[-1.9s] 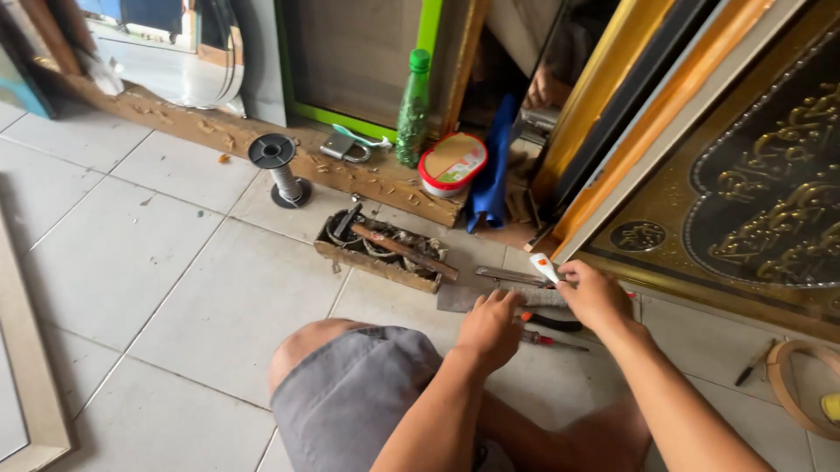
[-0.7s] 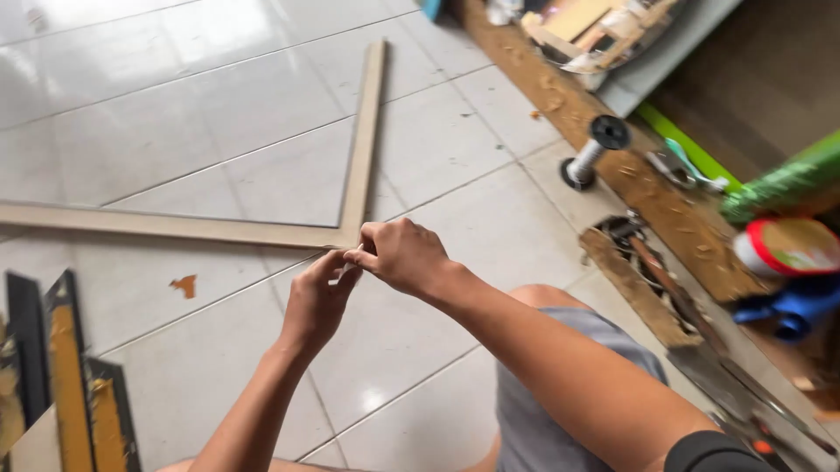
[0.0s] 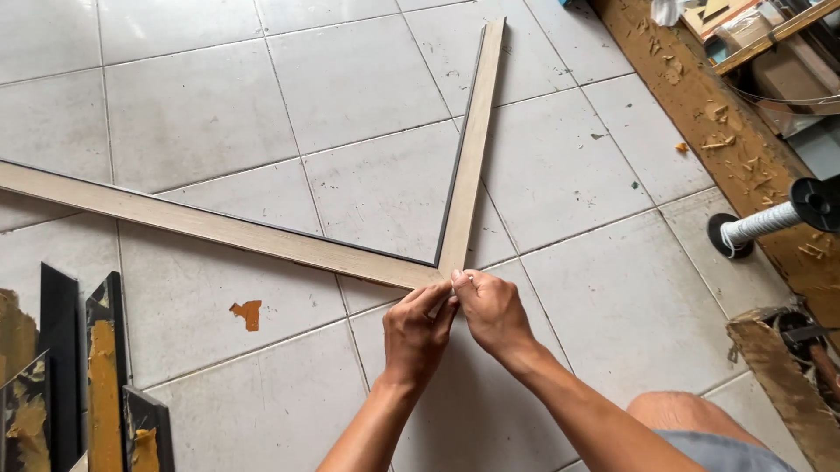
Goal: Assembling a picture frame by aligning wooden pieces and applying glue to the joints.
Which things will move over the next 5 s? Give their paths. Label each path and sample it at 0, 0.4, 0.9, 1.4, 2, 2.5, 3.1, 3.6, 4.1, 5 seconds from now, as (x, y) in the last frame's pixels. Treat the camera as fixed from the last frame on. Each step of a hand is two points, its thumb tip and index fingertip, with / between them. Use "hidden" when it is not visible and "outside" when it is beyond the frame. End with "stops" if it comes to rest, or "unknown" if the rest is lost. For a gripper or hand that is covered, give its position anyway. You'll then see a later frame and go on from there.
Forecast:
small white glue bottle: (444, 291) (447, 279) (455, 288) (502, 257) stops
left hand: (455, 295)/(461, 284) (454, 282)/(455, 272) (473, 292)/(454, 283) (445, 298)/(433, 270) (443, 309)/(429, 251) (441, 295)/(436, 259) (444, 297)/(438, 258) (443, 297)/(433, 258) (445, 298)/(437, 258) (447, 296)/(465, 271)
right hand: (458, 274)/(459, 305) (493, 250)/(503, 285) (455, 320)/(459, 289) (495, 267)/(504, 257) (478, 279)/(475, 305) (464, 268)/(468, 300) (462, 271)/(468, 300) (458, 272)/(467, 301) (458, 270)/(466, 301) (463, 275)/(463, 306)

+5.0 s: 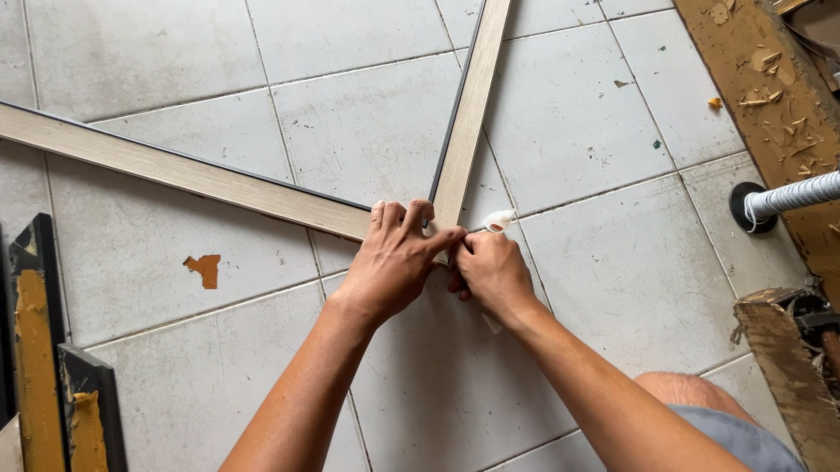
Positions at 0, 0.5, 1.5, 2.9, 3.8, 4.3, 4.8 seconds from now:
small white glue bottle: (497, 220) (497, 220) (486, 277) stops
right hand: (452, 242)/(449, 276) (509, 250)/(520, 232) (485, 289)/(479, 268) stops

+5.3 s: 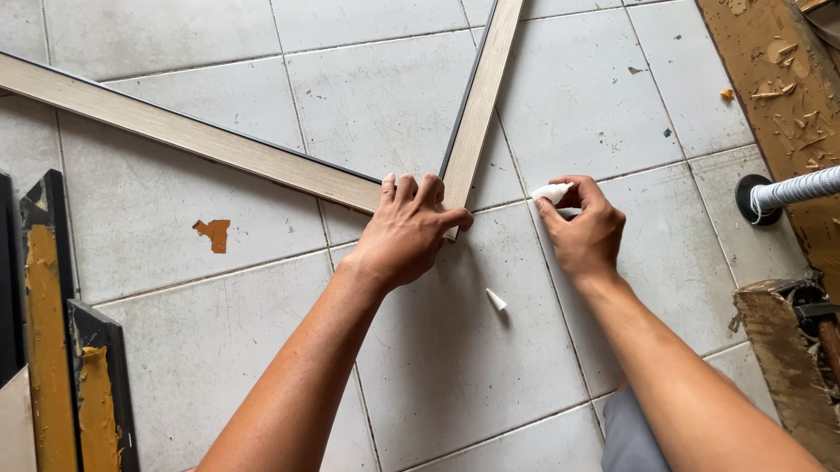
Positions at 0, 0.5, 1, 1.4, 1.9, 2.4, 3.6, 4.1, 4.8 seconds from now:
L-shaped beige wooden frame section: (446, 222) (448, 221) (447, 220) (446, 219) (445, 218) (446, 219) (442, 215) (431, 230) (368, 215)
left hand: (440, 240)/(461, 221) (442, 241)/(462, 218) (441, 239)/(462, 216) (439, 239)/(463, 215) (449, 244)/(453, 240) (461, 229)/(470, 219) (419, 228)/(376, 151) (326, 196)/(284, 190) (294, 135)/(227, 66)
right hand: (540, 203)/(554, 186) (446, 246)/(478, 240) (457, 246)/(482, 233) (452, 243)/(474, 246) (514, 230)/(504, 235) (505, 231)/(492, 232) (463, 151)/(449, 167) (461, 178)/(451, 195) (430, 201)/(423, 181)

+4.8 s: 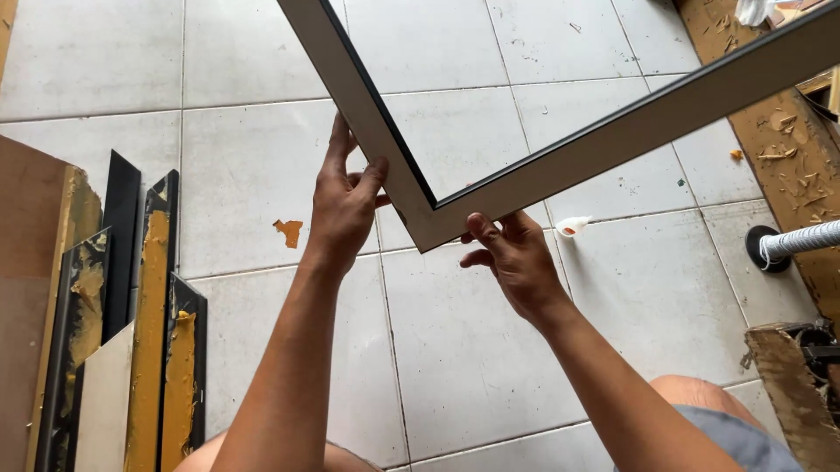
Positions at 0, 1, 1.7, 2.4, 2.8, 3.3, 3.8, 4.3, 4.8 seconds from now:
small white glue bottle: (571, 227) (571, 227) (574, 229) (507, 226) stops
L-shaped beige wooden frame section: (429, 227) (432, 223) (439, 219) (448, 226) stops
left hand: (387, 157)/(344, 106) (448, 238)/(434, 175) (446, 236)/(433, 188) (453, 237)/(451, 206) stops
right hand: (478, 221)/(473, 205) (452, 247)/(460, 214) (560, 237)/(576, 217) (498, 241)/(490, 231) (489, 249)/(481, 236) (490, 247)/(482, 238) stops

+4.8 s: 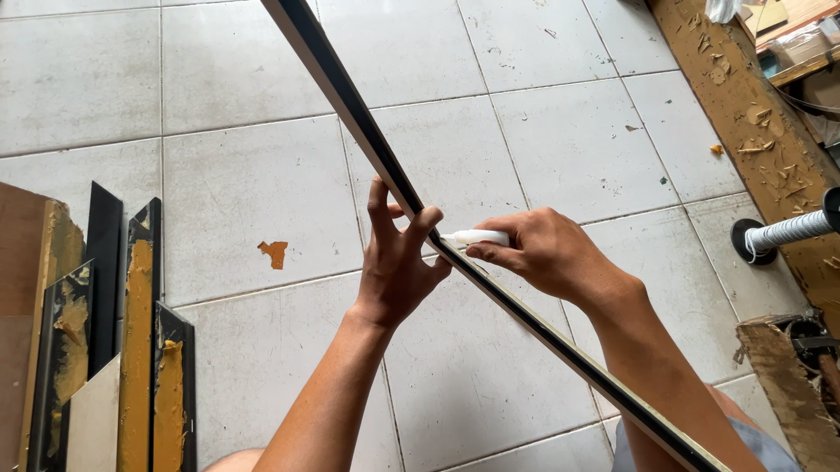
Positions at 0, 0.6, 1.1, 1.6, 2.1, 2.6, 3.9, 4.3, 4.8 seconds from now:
small white glue bottle: (480, 237) (516, 214) (513, 228) (513, 228) (513, 228) (513, 228) (513, 228) (521, 218) (478, 220)
L-shaped beige wooden frame section: (436, 240) (431, 241) (426, 240) (416, 232) (422, 225) (446, 229) (413, 209) (451, 224) (445, 222)
left hand: (439, 248)/(435, 216) (437, 251)/(433, 215) (429, 251)/(428, 211) (421, 245)/(417, 178) (454, 242)/(404, 165) (488, 252)/(436, 198) (418, 195)/(408, 156) (346, 180)/(334, 155) (338, 185)/(317, 175)
right hand: (469, 249)/(467, 246) (503, 226)/(505, 208) (526, 227)/(519, 191) (447, 266)/(439, 234) (468, 231)/(464, 204) (493, 213)/(487, 196) (505, 215)/(506, 181) (518, 218)/(521, 206) (472, 234)/(472, 225)

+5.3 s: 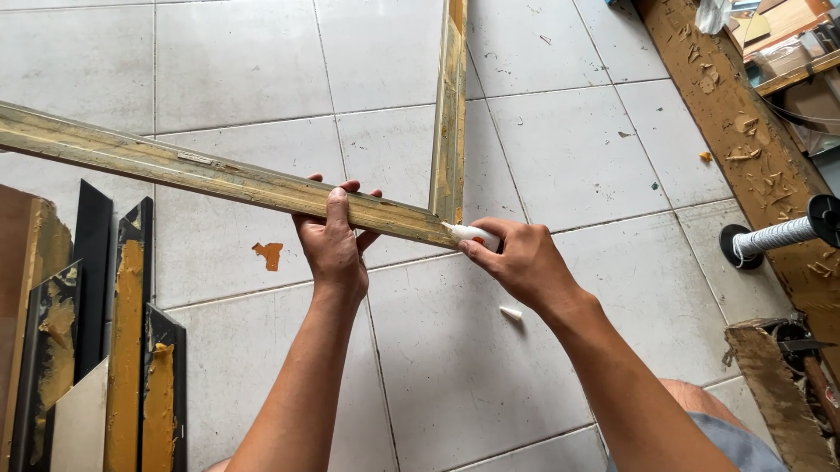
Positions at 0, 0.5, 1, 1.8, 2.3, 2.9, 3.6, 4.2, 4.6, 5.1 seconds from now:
small white glue bottle: (474, 236) (478, 240) (484, 244) (534, 223) hidden hidden hidden (538, 230) stops
L-shaped beige wooden frame section: (445, 229) (445, 230) (444, 229) (453, 224) (449, 223) (487, 214) (436, 234) (438, 241) (439, 238) (448, 229)
left hand: (340, 190)/(317, 180) (340, 190)/(317, 182) (337, 191)/(317, 183) (342, 191)/(323, 184) (340, 188)/(323, 180) (417, 185)/(403, 120) (376, 187)/(386, 186) (373, 201)/(374, 196) (370, 193)/(366, 193) (389, 196)/(373, 199)
right hand: (465, 247)/(466, 238) (469, 251)/(471, 243) (477, 254)/(479, 248) (525, 233)/(528, 214) (525, 209)/(533, 210) (472, 205)/(491, 177) (500, 200)/(488, 206) (489, 204)/(475, 219) (461, 236)/(431, 255) (463, 232)/(456, 242)

